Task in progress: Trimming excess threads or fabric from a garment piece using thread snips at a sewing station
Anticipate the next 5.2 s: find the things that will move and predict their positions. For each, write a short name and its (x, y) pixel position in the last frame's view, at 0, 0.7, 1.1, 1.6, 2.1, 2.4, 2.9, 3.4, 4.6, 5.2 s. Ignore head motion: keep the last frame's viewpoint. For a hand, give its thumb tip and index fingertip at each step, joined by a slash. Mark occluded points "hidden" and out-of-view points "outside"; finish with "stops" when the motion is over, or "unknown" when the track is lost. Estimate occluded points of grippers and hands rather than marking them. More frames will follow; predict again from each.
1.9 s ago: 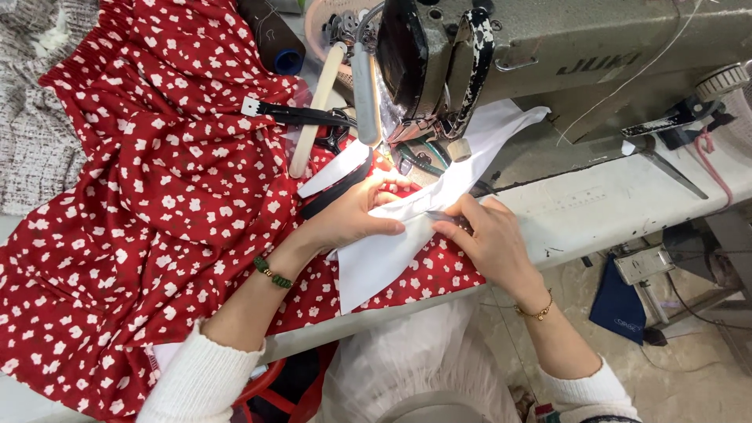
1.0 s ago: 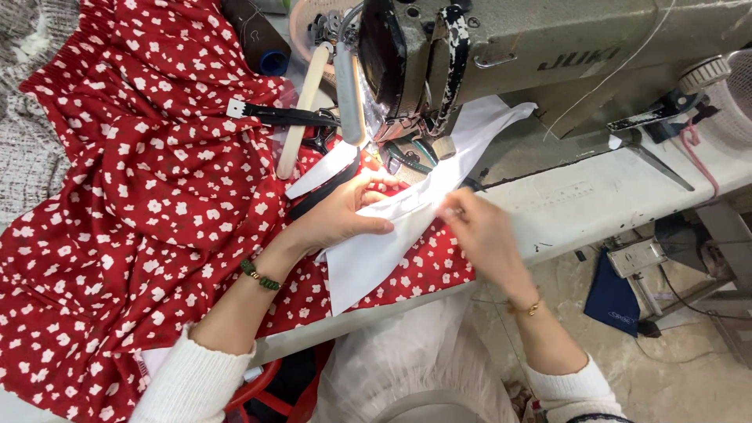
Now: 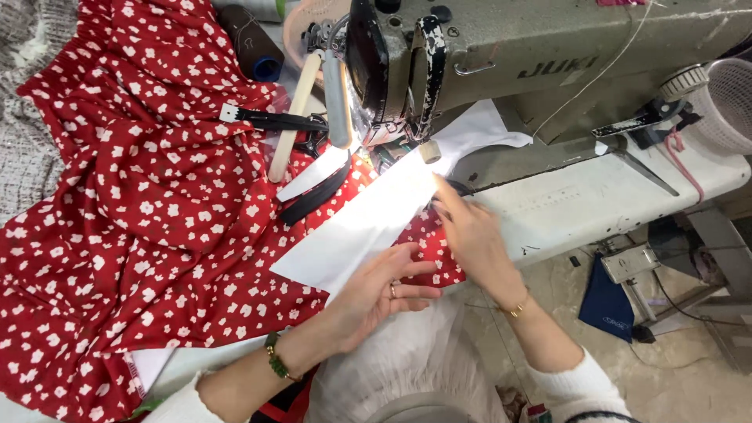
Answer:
white fabric piece: (397, 194) (395, 191) (391, 175) stops
metal thread snips: (429, 211) (430, 219) (426, 206) (427, 207) (407, 209) stops
left hand: (408, 250)/(421, 246) (420, 274)/(374, 230) (394, 201)/(382, 187) (381, 205)/(377, 201) (388, 193)/(384, 188) (389, 193)/(391, 188) (387, 193)/(390, 194) (372, 187)/(386, 190) (379, 197)/(389, 194) (380, 199)/(389, 196)
right hand: (444, 214)/(435, 174) (428, 201)/(422, 208) (415, 191)/(431, 211) (412, 217)/(422, 195) (403, 207)/(391, 189) (399, 208)/(388, 188) (399, 206)/(392, 190) (400, 205)/(392, 187) stops

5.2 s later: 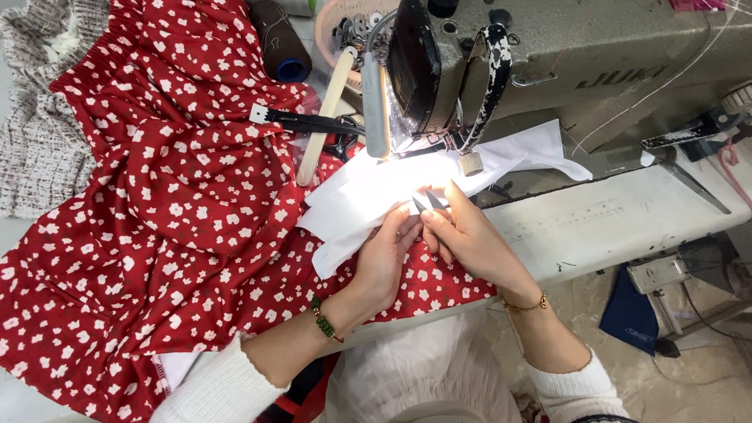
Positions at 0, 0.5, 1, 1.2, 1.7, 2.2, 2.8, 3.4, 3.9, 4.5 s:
metal thread snips: (435, 217) (436, 217) (440, 223) (441, 228) (447, 234) (445, 236) (444, 236) (445, 240) (456, 239) (452, 234)
left hand: (411, 204)/(419, 200) (413, 202)/(423, 202) (414, 202)/(426, 204) (415, 196)/(432, 198) (411, 202)/(421, 203) (423, 198)/(426, 196) (428, 197)/(429, 195) (423, 201)/(430, 199) stops
right hand: (429, 212)/(421, 186) (429, 207)/(419, 187) (432, 208)/(421, 188) (432, 206)/(423, 189) (436, 209)/(428, 184) (433, 215)/(423, 194) (433, 212)/(425, 195) (432, 213)/(421, 193) (430, 195)/(437, 233) (445, 200)/(429, 189)

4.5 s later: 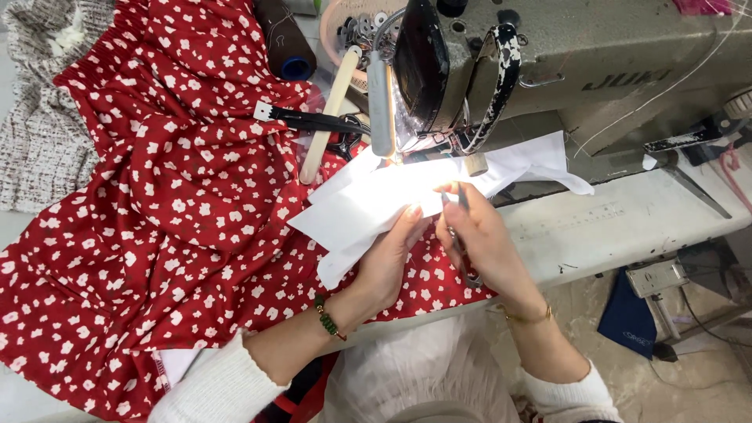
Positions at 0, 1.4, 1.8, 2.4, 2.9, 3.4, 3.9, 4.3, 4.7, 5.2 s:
white fabric piece: (422, 184) (424, 184) (422, 184) (425, 189) (440, 201) (449, 195) (448, 194) (448, 211) (432, 202) (430, 200)
metal thread snips: (456, 235) (455, 211) (446, 197) (538, 202) (614, 207) (619, 217) (624, 227) (464, 237) (441, 220) (439, 221)
left hand: (422, 200)/(430, 198) (441, 198)/(443, 190) (436, 195)/(437, 196) (427, 199)/(427, 200) (488, 298)/(494, 280) (407, 222)/(434, 208) (419, 206)/(414, 204) (414, 205)/(426, 196) (405, 211)/(414, 184) (403, 188)/(412, 174)
right hand: (449, 201)/(433, 189) (424, 204)/(443, 213) (429, 194)/(447, 203) (490, 170)/(494, 175) (591, 206)/(591, 216) (603, 227)/(605, 205) (605, 219)/(600, 219) (466, 240)/(454, 241) (440, 220)/(453, 240) (438, 222)/(447, 239)

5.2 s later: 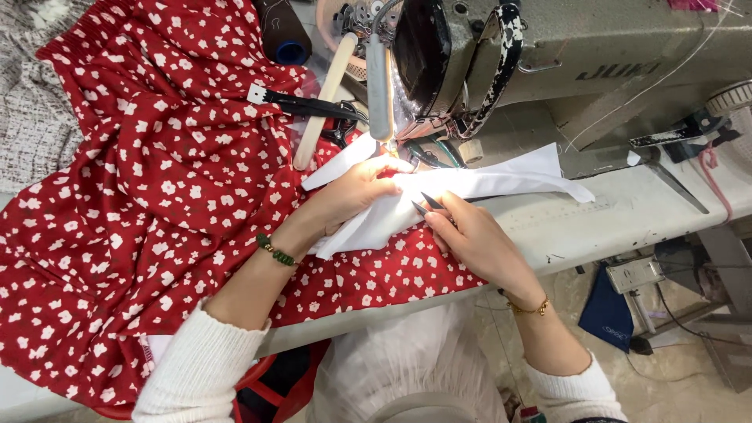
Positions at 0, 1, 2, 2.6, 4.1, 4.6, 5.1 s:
metal thread snips: (435, 209) (433, 210) (436, 209) (441, 199) (454, 194) (459, 192) (493, 185)
left hand: (399, 177)/(407, 163) (400, 179)/(410, 163) (402, 182)/(412, 164) (382, 158)/(402, 150) (390, 189)/(404, 166) (372, 191)/(396, 153) (370, 192)/(397, 160)
right hand: (434, 211)/(443, 227) (430, 212)/(431, 222) (436, 209)/(430, 198) (440, 202)/(438, 177) (451, 194)/(440, 182) (456, 193)/(447, 180) (483, 189)/(481, 170)

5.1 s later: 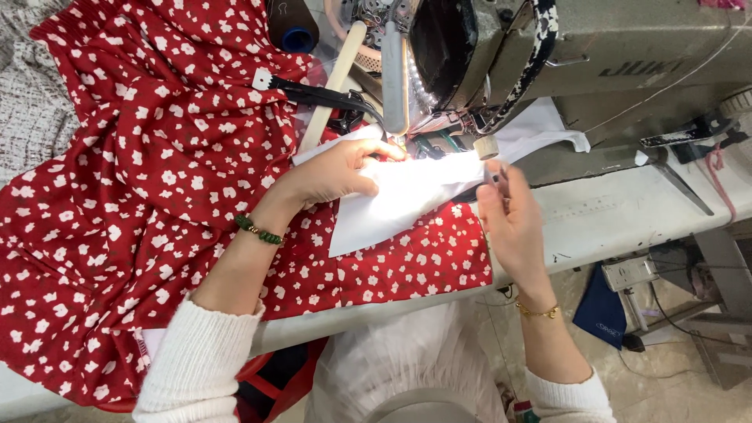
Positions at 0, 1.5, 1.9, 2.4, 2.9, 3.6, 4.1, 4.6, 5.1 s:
white fabric piece: (435, 176) (438, 188) (441, 192) (444, 189) (437, 190) (434, 189) (444, 190) (445, 189) (449, 199)
metal thread snips: (498, 183) (471, 200) (478, 200) (482, 188) (466, 187) (467, 194) (475, 205) (473, 202) (483, 214)
left hand: (373, 188)/(400, 155) (424, 191)/(419, 192) (427, 199)/(413, 211) (432, 202)/(422, 210) (433, 203)/(426, 205) (446, 207)/(437, 200) (440, 216)/(430, 204) (437, 200)/(420, 214) (440, 204)/(409, 215)
right hand: (488, 187)/(486, 168) (442, 200)/(464, 209) (452, 195)/(463, 203) (461, 179)/(471, 190) (449, 184)/(457, 195) (440, 211)/(451, 194) (458, 213)/(475, 210) (443, 209)/(480, 217) (467, 216)/(474, 219)

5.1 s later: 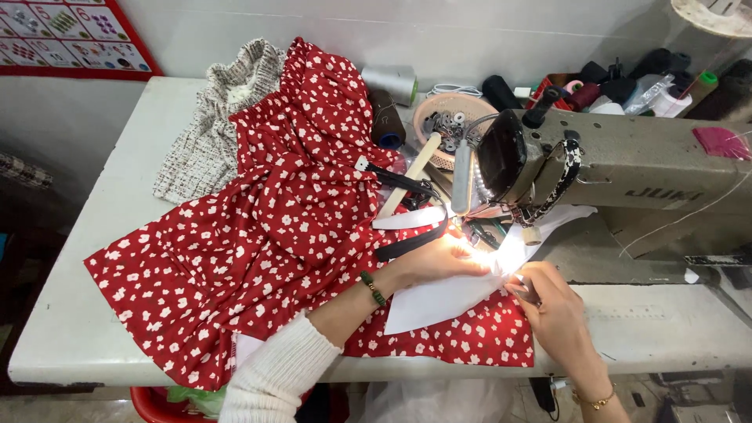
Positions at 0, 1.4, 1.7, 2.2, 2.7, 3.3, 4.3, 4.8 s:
white fabric piece: (498, 268) (493, 261) (493, 261) (481, 267) (488, 269) (480, 266) (460, 247) (459, 245)
metal thread snips: (528, 289) (595, 284) (590, 286) (507, 276) (497, 303) hidden (481, 279) (472, 272)
left hand: (490, 269)/(463, 274) (472, 264)/(463, 263) (476, 272)/(463, 257) (474, 267)/(474, 255) (492, 282)/(493, 280) (449, 275)/(437, 266) (443, 283)/(421, 261) (444, 287)/(427, 273)
right hand: (513, 288)/(519, 292) (568, 282)/(576, 283) (568, 282)/(567, 267) (494, 269)/(498, 265) (498, 278)/(492, 284) (541, 302)/(532, 286) (479, 289)/(467, 268) (466, 276)/(459, 253)

